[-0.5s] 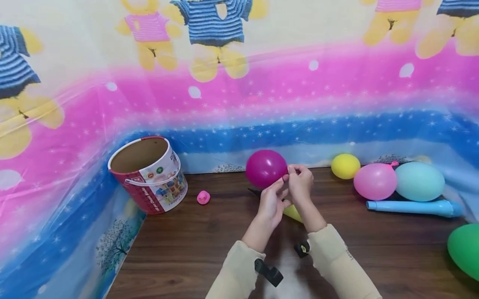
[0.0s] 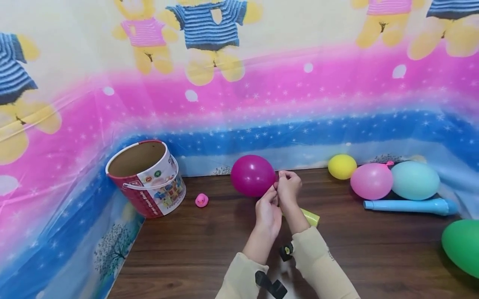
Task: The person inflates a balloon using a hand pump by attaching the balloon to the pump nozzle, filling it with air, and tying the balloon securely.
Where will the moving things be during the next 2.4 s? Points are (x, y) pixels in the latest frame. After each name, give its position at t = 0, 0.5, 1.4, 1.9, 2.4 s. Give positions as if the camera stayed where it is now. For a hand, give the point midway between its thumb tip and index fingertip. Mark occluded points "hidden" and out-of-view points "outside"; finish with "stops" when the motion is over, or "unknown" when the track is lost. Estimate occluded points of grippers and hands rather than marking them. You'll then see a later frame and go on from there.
magenta balloon: (253, 176) (292, 174) (277, 204) (276, 223) hidden
left hand: (272, 183) (255, 185) (276, 175) (278, 189) unknown
right hand: (274, 170) (305, 160) (272, 168) (289, 158) unknown

